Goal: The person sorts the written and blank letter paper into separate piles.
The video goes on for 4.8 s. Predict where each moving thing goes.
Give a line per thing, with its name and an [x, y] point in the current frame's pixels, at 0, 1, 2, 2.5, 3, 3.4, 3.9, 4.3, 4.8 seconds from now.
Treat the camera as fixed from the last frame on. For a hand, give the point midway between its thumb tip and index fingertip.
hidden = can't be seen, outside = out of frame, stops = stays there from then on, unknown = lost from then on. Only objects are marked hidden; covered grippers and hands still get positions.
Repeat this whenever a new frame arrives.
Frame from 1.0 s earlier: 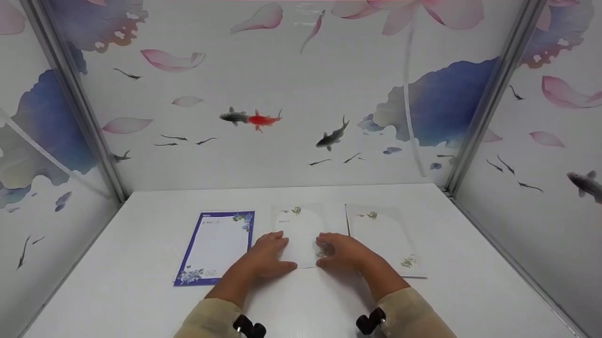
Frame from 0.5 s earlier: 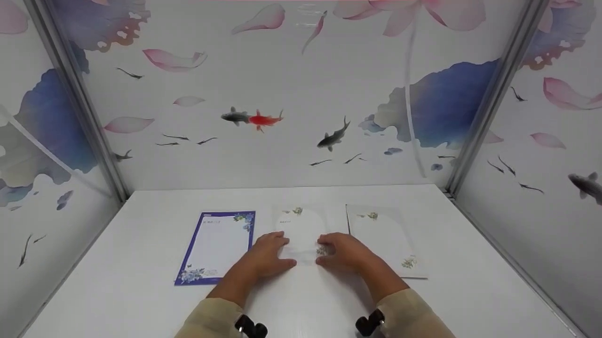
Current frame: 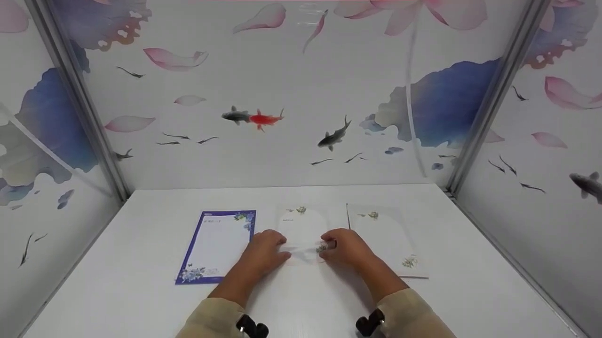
white floral letter paper with writing: [303, 232] [303, 228] [261, 230] [231, 241] [223, 243] stops
left hand: [293, 247] [280, 234] [236, 236] [208, 244] [197, 246] [199, 243] [239, 233] [271, 228] [297, 222]
right hand: [324, 248] [336, 235] [298, 236] [267, 244] [263, 245] [266, 244] [295, 232] [321, 227] [339, 224]

